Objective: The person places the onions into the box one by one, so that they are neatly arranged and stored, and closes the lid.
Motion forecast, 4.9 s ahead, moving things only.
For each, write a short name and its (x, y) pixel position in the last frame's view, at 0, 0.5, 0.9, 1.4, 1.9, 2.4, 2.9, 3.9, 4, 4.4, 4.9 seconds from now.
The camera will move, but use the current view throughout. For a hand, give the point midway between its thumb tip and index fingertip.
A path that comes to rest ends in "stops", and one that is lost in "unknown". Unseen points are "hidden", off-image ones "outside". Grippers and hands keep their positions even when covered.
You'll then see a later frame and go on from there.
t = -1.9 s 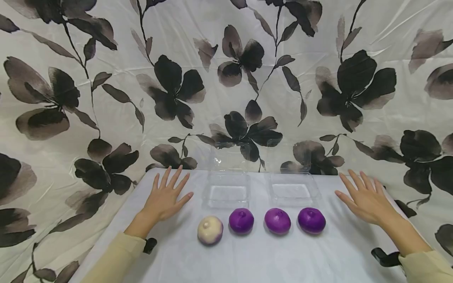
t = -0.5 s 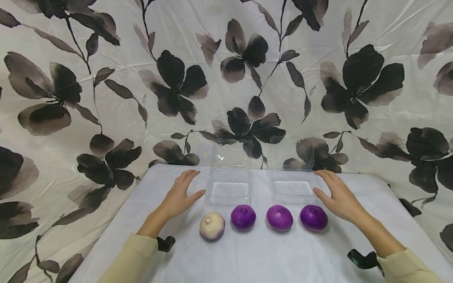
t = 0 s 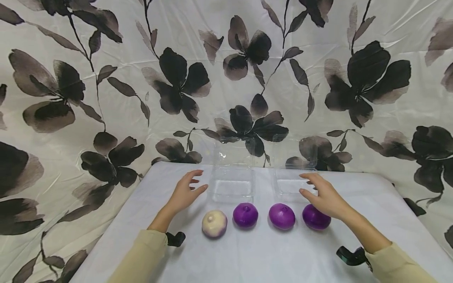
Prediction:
purple onion: (245, 215) (245, 215) (245, 215) (245, 215) (245, 215) (244, 215) (243, 215) (246, 210) (246, 209) (249, 201) (247, 191)
right hand: (292, 182) (270, 185) (254, 196) (241, 206) (237, 208) (237, 209) (235, 209) (238, 205) (239, 204) (241, 196) (240, 187)

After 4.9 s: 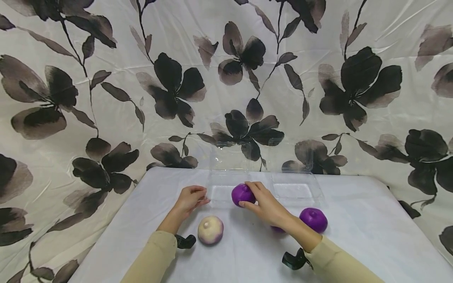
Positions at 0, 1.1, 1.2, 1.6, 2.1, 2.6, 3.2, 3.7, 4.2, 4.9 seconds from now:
purple onion: (243, 196) (229, 188) (228, 187) (225, 187) (221, 188) stops
right hand: (236, 191) (222, 183) (222, 182) (218, 183) (214, 184) (212, 185) (211, 187) (212, 186) (214, 185) (208, 210)

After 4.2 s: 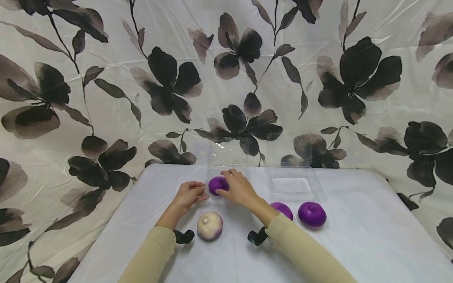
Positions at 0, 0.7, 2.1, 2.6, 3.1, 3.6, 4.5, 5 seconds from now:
white onion with purple tinge: (210, 226) (210, 226) (208, 224) (212, 223) (221, 210) (229, 194) (231, 183) (233, 182)
right hand: (212, 181) (206, 207) (201, 220) (204, 219) (214, 207) (221, 193) (223, 183) (228, 179)

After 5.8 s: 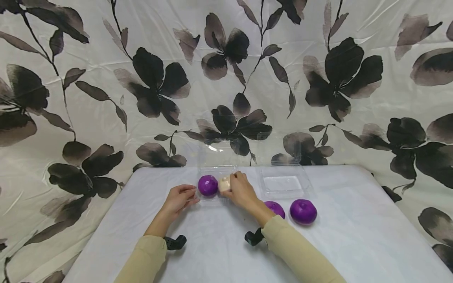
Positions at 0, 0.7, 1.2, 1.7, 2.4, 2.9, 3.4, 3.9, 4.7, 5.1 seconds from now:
right hand: (220, 185) (220, 183) (223, 178) (231, 163) (230, 156) (231, 155) (231, 154) (231, 156) (235, 158) (233, 162)

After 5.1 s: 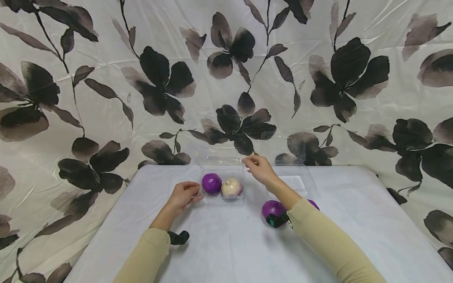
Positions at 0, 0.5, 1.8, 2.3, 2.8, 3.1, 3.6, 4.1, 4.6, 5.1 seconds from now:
right hand: (237, 161) (237, 168) (238, 179) (239, 181) (238, 187) stops

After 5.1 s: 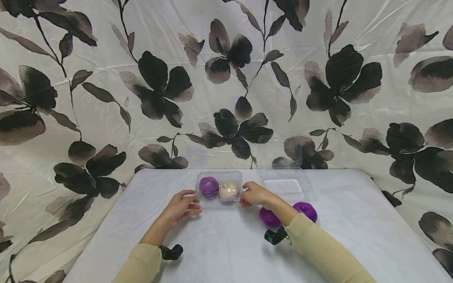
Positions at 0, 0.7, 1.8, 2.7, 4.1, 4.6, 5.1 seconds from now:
left hand: (190, 193) (184, 192) (219, 178) (244, 173) (258, 185) stops
right hand: (235, 191) (243, 187) (276, 192) (297, 200) (294, 210) stops

